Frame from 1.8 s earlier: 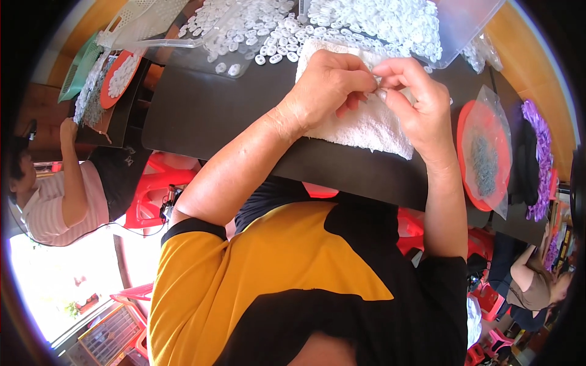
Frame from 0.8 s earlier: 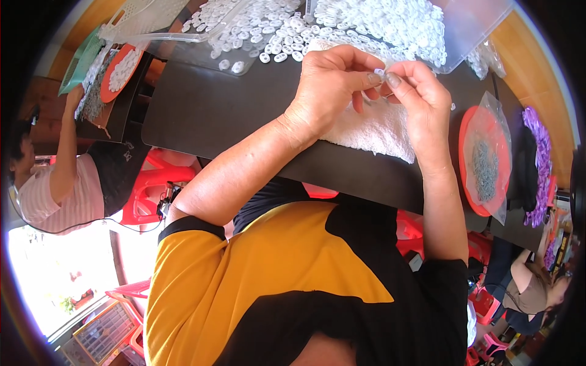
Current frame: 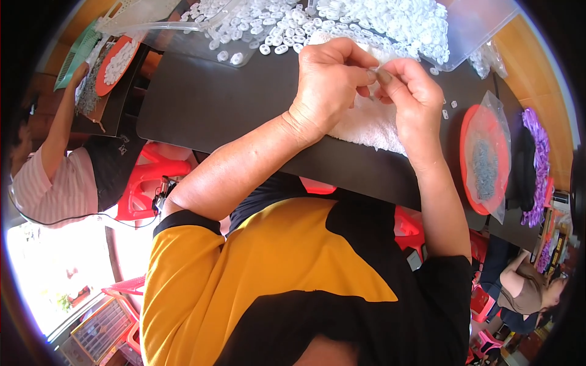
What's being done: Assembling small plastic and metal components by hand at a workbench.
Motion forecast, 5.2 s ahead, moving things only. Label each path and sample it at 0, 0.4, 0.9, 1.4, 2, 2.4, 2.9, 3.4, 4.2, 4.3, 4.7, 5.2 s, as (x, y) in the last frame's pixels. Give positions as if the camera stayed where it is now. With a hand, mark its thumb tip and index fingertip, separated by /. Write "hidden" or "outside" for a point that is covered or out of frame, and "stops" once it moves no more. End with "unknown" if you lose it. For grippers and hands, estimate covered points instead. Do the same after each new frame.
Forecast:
small white plastic insert: (376, 70) (386, 67) (383, 67) hidden hidden hidden hidden hidden hidden hidden (392, 69) (398, 72)
white oval plastic shell: hidden hidden hidden hidden hidden hidden (400, 104) (415, 103) (409, 78) (409, 75) stops
left hand: (371, 71)/(373, 66) (378, 67)/(376, 68) (382, 68)/(379, 73) (345, 33)/(347, 43) (334, 21)/(336, 31) (330, 18)/(335, 29) (336, 24)/(340, 33) (340, 30)/(345, 37) (390, 67)/(385, 72) (390, 67)/(385, 72) (389, 67)/(383, 74) (402, 86)/(399, 64)
right hand: (382, 74)/(382, 77) (395, 72)/(395, 73) (387, 71)/(386, 72) (408, 73)/(402, 65) (385, 67)/(373, 61) (376, 67)/(368, 62) (415, 106)/(402, 99) (424, 109)/(420, 103) (419, 75)/(406, 72) (419, 72)/(406, 69) (415, 68)/(402, 67) (417, 64)/(401, 68)

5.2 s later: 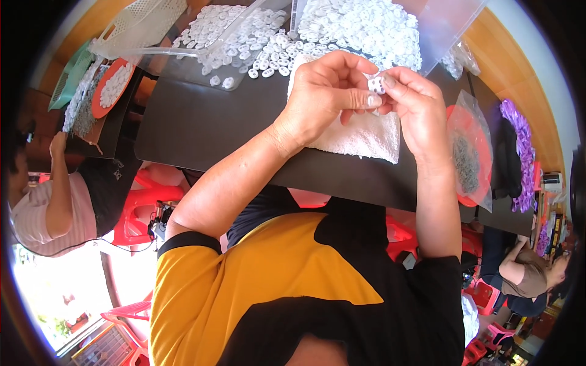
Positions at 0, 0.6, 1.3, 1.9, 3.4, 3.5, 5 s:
small white plastic insert: (373, 84) (365, 97) hidden hidden hidden hidden hidden
white oval plastic shell: (379, 84) (371, 96) (369, 105) (365, 103) hidden hidden hidden
left hand: (377, 96)/(373, 77) (378, 114)/(371, 90) (383, 124)/(370, 97) (377, 119)/(364, 98) (374, 94)/(368, 91) (373, 90)/(368, 89) (362, 89)/(361, 88)
right hand: (389, 75)/(375, 80) (382, 88)/(368, 101) (379, 95)/(367, 110) (377, 97)/(366, 113) (410, 75)/(403, 78) (406, 76)/(400, 78) (374, 95)/(373, 90)

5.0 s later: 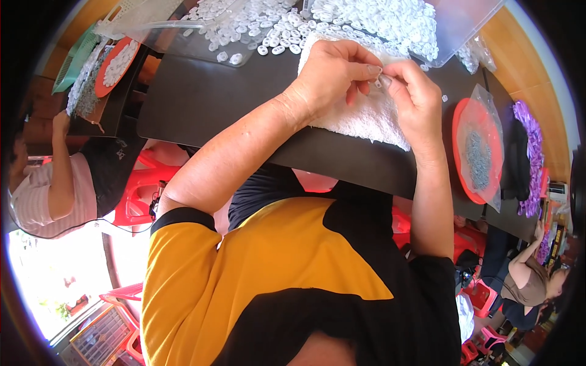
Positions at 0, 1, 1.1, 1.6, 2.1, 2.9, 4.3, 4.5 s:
small white plastic insert: (379, 70) (380, 69) (377, 71) (382, 67) (380, 69) hidden (372, 57) (383, 58)
left hand: (378, 72)/(376, 71) (376, 74)/(376, 67) (373, 73)/(374, 67) (377, 68)/(376, 65) (375, 72)/(373, 71) (384, 93)/(384, 90) (369, 57)/(367, 60) (382, 63)/(380, 58)
right hand: (389, 80)/(389, 74) (387, 73)/(387, 74) (383, 73)/(383, 74) (386, 72)/(385, 74) (382, 73)/(376, 75) (352, 30)/(347, 25) (384, 58)/(381, 54) (396, 57)/(393, 53)

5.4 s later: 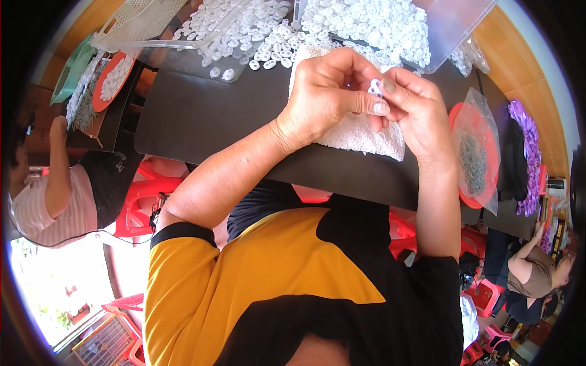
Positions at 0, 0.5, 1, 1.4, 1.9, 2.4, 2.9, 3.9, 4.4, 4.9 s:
white oval plastic shell: (376, 87) (372, 95) (366, 96) (374, 88) (372, 94) hidden hidden hidden hidden hidden
left hand: (385, 105)/(375, 82) (383, 112)/(368, 94) (379, 112)/(364, 91) (381, 106)/(374, 85) (379, 116)/(372, 95) outside (349, 92)/(354, 89) (374, 77)/(372, 84) (366, 69)/(363, 76) (354, 97)/(355, 88)
right hand: (386, 79)/(377, 92) (385, 87)/(375, 103) (382, 87)/(374, 105) (387, 77)/(375, 93) (384, 85)/(378, 102) (427, 66)/(413, 71) (392, 70)/(393, 71) (385, 83)/(381, 76) (386, 79)/(384, 76) (389, 76)/(384, 75)

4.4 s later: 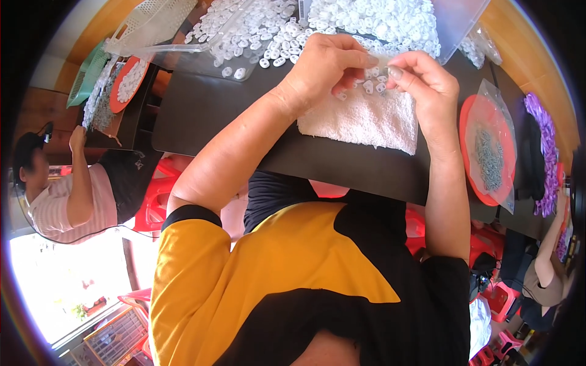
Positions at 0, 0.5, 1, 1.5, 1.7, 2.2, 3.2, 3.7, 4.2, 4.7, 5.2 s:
left hand: (373, 62)/(371, 69) (365, 91)/(365, 82) (370, 74)/(365, 70) (372, 76)/(375, 68) (382, 80)/(379, 74) (367, 71)/(370, 64) (378, 69)/(377, 69) (369, 63)/(370, 62) unknown
right hand: (394, 71)/(391, 68) (396, 68)/(392, 67) (397, 67)/(392, 67) (384, 70)/(381, 68) (390, 67)/(386, 64) (384, 73)/(384, 73) (387, 66)/(386, 64) (386, 67)/(386, 70) (381, 72)/(384, 73) (380, 74)/(385, 73) (381, 68)/(379, 73)

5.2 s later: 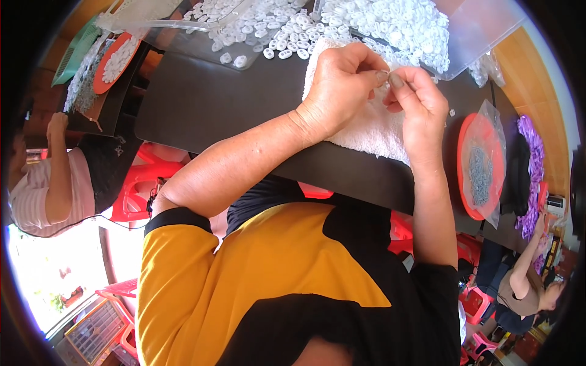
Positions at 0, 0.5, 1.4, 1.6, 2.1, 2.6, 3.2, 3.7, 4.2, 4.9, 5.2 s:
white oval plastic shell: hidden hidden hidden hidden hidden hidden (393, 98) (401, 101) (401, 112) (398, 74) (395, 75)
left hand: (385, 76)/(385, 73) (383, 80)/(377, 81) (383, 79)/(378, 81) (383, 82)/(379, 84) (371, 65)/(370, 67) (371, 62)/(368, 64) (372, 63)/(370, 65) (374, 64)/(372, 66) (381, 71)/(380, 73) stops
right hand: (395, 77)/(392, 81) (392, 81)/(392, 84) (394, 84)/(396, 82) (393, 84)/(392, 84) (394, 55)/(394, 52) (391, 35)/(398, 34) (415, 101)/(413, 96) (409, 105)/(403, 97) (408, 112)/(410, 108) (404, 73)/(400, 71) (404, 73)/(400, 72)

